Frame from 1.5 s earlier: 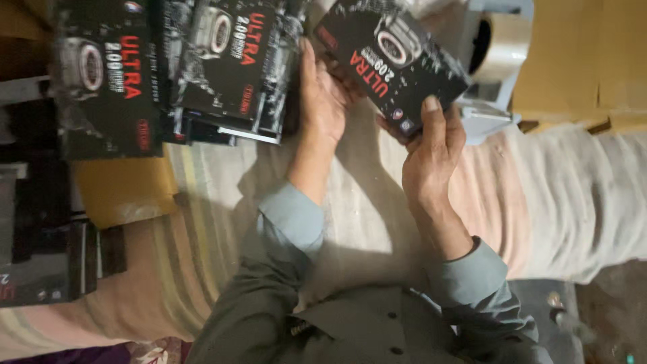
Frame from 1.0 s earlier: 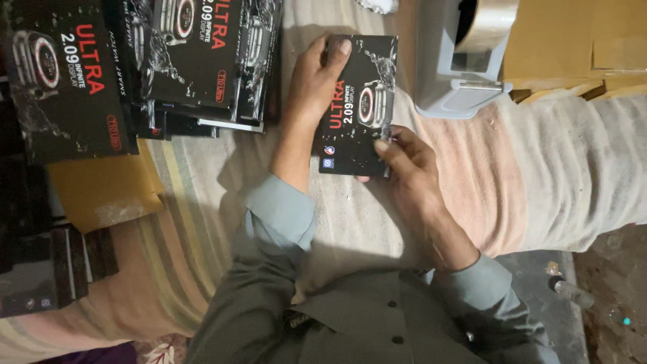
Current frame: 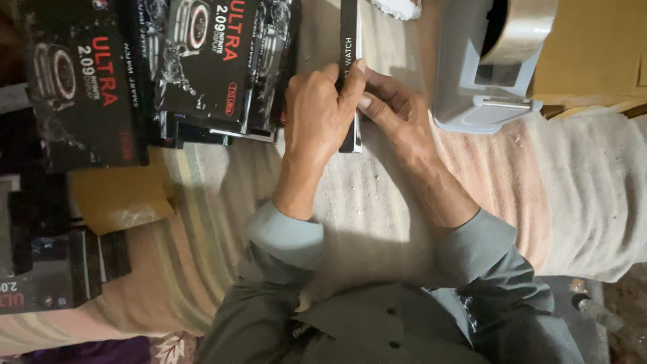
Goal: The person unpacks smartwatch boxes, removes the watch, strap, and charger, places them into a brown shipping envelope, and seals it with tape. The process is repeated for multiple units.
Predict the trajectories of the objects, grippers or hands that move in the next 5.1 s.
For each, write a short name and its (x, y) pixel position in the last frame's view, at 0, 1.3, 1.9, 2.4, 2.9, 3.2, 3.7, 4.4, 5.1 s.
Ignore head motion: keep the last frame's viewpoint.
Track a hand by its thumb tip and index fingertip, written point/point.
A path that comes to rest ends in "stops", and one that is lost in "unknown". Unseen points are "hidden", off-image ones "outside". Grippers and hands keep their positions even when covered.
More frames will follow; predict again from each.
black ULTRA smartwatch box lid: (349, 73) (372, 71) (332, 59) (298, 70) (222, 59) (178, 53) stops
white box tray with compartments: (358, 116) (406, 85) (445, 36) (430, 107) (241, 101) (362, 70) (318, 93) (346, 158) (366, 114)
left hand: (363, 60)/(341, 87) (390, 85)/(352, 38) (369, 84)/(316, 25) (252, 54)/(288, 27) (269, 43)/(306, 6) (275, 54)/(339, 44) (271, 89)/(326, 43) (326, 65)/(347, 35) (356, 67)/(327, 31)
right hand: (361, 96)/(358, 71) (405, 100)/(395, 78) (456, 86)/(469, 19) (440, 137)/(421, 108) (286, 102)/(277, 70) (376, 75)/(371, 70) (437, 84)/(428, 70) (374, 55)/(387, 30) (457, 17)/(394, 37)

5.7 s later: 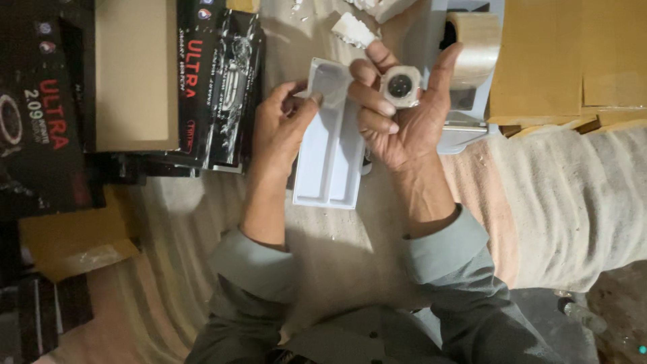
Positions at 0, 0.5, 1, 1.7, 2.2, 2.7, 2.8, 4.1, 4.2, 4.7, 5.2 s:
white box tray with compartments: (334, 135) (343, 152) (336, 119) (356, 138) (346, 130) (343, 133) (342, 133) (303, 127) (306, 126) (305, 125) (311, 120)
smartwatch body: (400, 86) (395, 90) (393, 89) (343, 92) (323, 84) (319, 85) (322, 86) (278, 77) stops
long dark ribbed strap: hidden hidden hidden hidden hidden hidden hidden (354, 140) (357, 90) (372, 67) (371, 74)
left hand: (319, 97)/(318, 87) (313, 100)/(336, 93) (302, 95)/(343, 87) (324, 105)/(338, 101) (306, 97)/(316, 98) (325, 100)/(331, 87) (326, 100)/(331, 86) (278, 95)/(289, 78) (279, 94)/(287, 76) (283, 94)/(287, 76) (287, 96)/(286, 71)
right hand: (463, 45)/(379, 59) (451, 44)/(358, 40) (423, 37)/(384, 52) (353, 85)/(367, 58) (338, 97)/(347, 86) (351, 95)/(340, 88) (359, 91)/(345, 83) (345, 125)/(360, 115) (351, 105)/(364, 98) (372, 72)/(382, 55) (362, 70)/(398, 43)

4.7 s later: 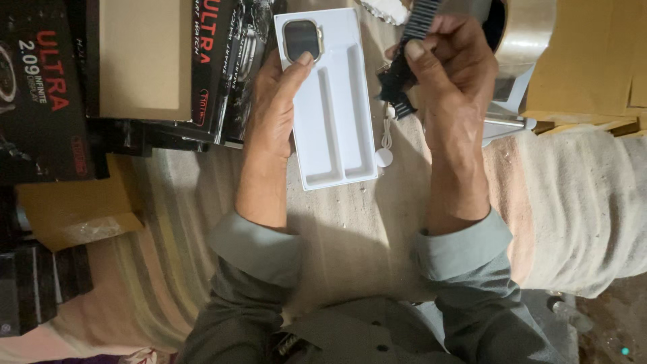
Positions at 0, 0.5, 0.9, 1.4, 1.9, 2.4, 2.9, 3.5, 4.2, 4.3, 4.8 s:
white box tray with compartments: (328, 99) (334, 94) (319, 78) (318, 77) (325, 80) (326, 85) (327, 85) (327, 84) (318, 81) (318, 83) (331, 93)
smartwatch body: (301, 40) (304, 42) (281, 26) (283, 25) (292, 26) (293, 29) (295, 27) (294, 25) (285, 20) (286, 23) (300, 34)
long dark ribbed strap: (414, 38) (416, 46) (383, 71) (344, 78) (344, 88) (345, 93) (346, 95) (353, 129) (349, 129) (348, 131) (356, 139)
dark ribbed strap with buckle: (400, 99) (400, 99) (400, 99) (400, 99) (385, 84) (380, 53) (340, 69) (321, 89) (327, 83) (325, 87) (331, 89)
white charging cable: (386, 142) (386, 142) (386, 142) (386, 142) (386, 142) (386, 142) (386, 142) (390, 103) (394, 49) (395, 41) (317, 116)
left hand: (308, 61)/(313, 41) (312, 64)/(313, 35) (294, 53)/(294, 28) (293, 52)/(295, 22) (300, 51)/(299, 28) (303, 54)/(304, 34) (302, 53)/(308, 28) (299, 51)/(305, 26) (293, 49)/(297, 22) (296, 50)/(300, 24) (295, 53)/(308, 35)
right hand: (416, 44)/(429, 25) (407, 40)/(457, 10) (411, 58)/(421, 65) (378, 75)/(384, 90) (386, 94)/(402, 80) (391, 61)/(389, 39) (392, 87)/(368, 52) (384, 100)/(342, 81) (391, 73)/(401, 41) (394, 59)/(397, 41) (356, 113)/(341, 114)

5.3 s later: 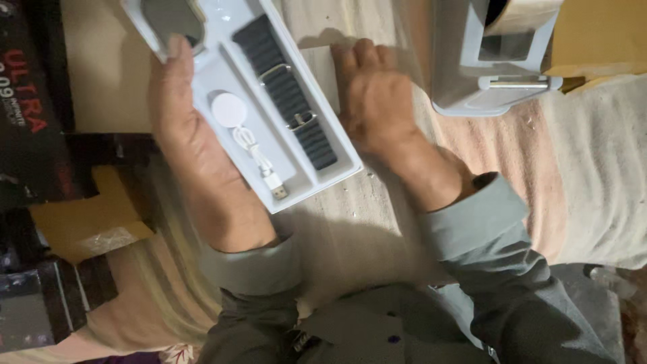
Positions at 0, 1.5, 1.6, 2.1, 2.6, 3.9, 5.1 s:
black ULTRA smartwatch box lid: (111, 61) (111, 61) (111, 61) (111, 61) (111, 61) (384, 66) (371, 84)
white box tray with compartments: (248, 91) (318, 93) (318, 92) (317, 88) (331, 91) (331, 110) hidden
smartwatch body: (172, 18) (284, 34) (282, 30) (281, 30) (297, 30) (317, 26) hidden
long dark ribbed strap: (313, 144) (345, 152) (345, 152) (348, 143) (357, 147) hidden hidden
dark ribbed strap with buckle: (275, 76) hidden hidden (333, 79) (352, 116) hidden hidden
white charging cable: (249, 144) (263, 154) (263, 152) (278, 184) (296, 183) hidden hidden
white paper leaflet: (321, 73) (331, 77) (330, 80) (311, 111) (313, 117) hidden hidden
left hand: (167, 53)/(204, 38) (277, 44)/(293, 29) (273, 46)/(293, 29) (262, 37)/(291, 24) (314, 45)/(285, 25) (314, 41)/(330, 26) (327, 53)/(349, 59)
right hand: (335, 80)/(340, 37) (334, 74)/outside (333, 75)/outside (321, 105)/(332, 62) (317, 86)/(330, 69) (422, 32)/(404, 40) (423, 39)/(391, 23)

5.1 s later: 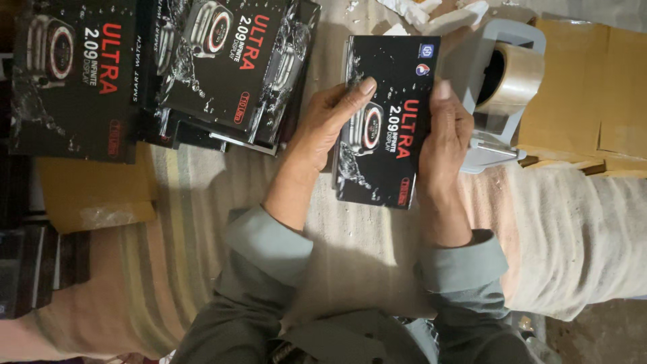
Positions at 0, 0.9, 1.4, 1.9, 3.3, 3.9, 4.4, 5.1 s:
black ULTRA smartwatch box lid: (387, 121) (364, 105) (330, 45) (366, 65) (443, 163) (385, 173) (390, 168) (385, 175)
white box tray with compartments: hidden hidden (447, 56) (489, 179) (460, 209) hidden hidden hidden
smartwatch body: hidden hidden (477, 26) (561, 166) hidden hidden hidden hidden
left hand: (368, 85)/(379, 95) (326, 63)/(343, 58) (262, 55)/(294, 23) (355, 123)/(363, 127) (402, 237)/(478, 161) (330, 179)/(326, 159) (312, 183)/(317, 170) (321, 181)/(324, 172)
right hand: (442, 88)/(416, 74) (403, 100)/(388, 99) (445, 84)/(432, 85) (502, 212)/(498, 202) (483, 216)/(452, 191) (447, 210)/(474, 186) (403, 217)/(412, 194) (388, 212)/(407, 176)

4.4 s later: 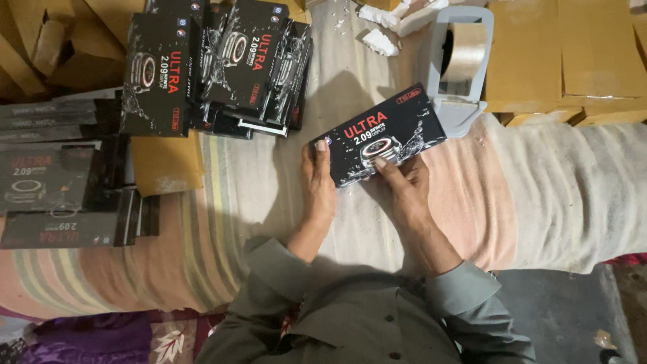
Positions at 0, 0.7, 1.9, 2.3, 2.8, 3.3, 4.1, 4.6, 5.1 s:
black ULTRA smartwatch box lid: (378, 135) (376, 142) (370, 148) (385, 147) hidden hidden (378, 134) (379, 110) (557, 100)
brown cardboard shipping envelope: hidden hidden outside (353, 16) (354, 134) (356, 141) (322, 141) (320, 140) (371, 131)
left hand: (318, 145)/(326, 144) (325, 144)/(329, 142) outside (321, 11)/(321, 2) (296, 146)/(306, 119) (391, 114)/(370, 97) (324, 94)/(313, 119) (329, 105)/(309, 117) (376, 85)/(360, 97)
right hand: (383, 157)/(389, 141) (373, 157)/(387, 134) (375, 156)/(386, 133) (392, 151)/(397, 126) (413, 144)/(429, 136) (434, 120)/(422, 124) (389, 146)/(416, 134) (388, 124)/(388, 126) (585, 138)/(575, 140)

